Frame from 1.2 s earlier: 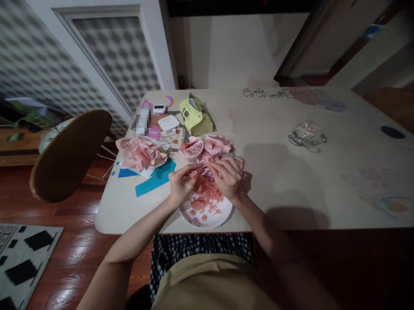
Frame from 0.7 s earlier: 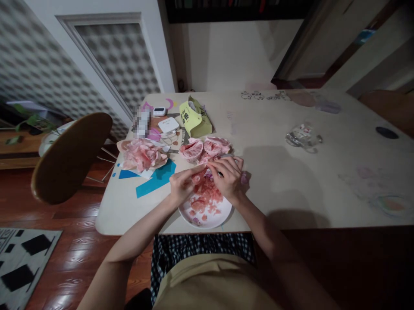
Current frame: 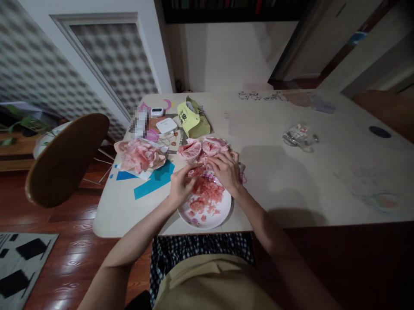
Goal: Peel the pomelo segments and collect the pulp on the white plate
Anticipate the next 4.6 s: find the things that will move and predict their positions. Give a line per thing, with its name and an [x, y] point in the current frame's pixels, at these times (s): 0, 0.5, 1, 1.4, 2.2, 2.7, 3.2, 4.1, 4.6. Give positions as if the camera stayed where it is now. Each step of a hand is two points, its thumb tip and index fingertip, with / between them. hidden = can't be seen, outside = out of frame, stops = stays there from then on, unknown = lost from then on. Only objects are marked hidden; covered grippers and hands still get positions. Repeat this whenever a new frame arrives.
left hand: [197, 174]/[202, 167] [201, 169]/[198, 162] [194, 175]/[202, 165] [199, 176]/[206, 167] [205, 175]/[202, 168] [199, 172]/[202, 166] [203, 176]/[206, 165] [200, 172]/[200, 159] [202, 177]/[201, 166]
right hand: [210, 160]/[207, 161] [210, 160]/[210, 163] [208, 168]/[202, 166] [203, 175]/[198, 176] [211, 170]/[207, 169] [210, 174]/[205, 170] [211, 171]/[208, 169] [211, 171]/[207, 167] [209, 172]/[203, 168]

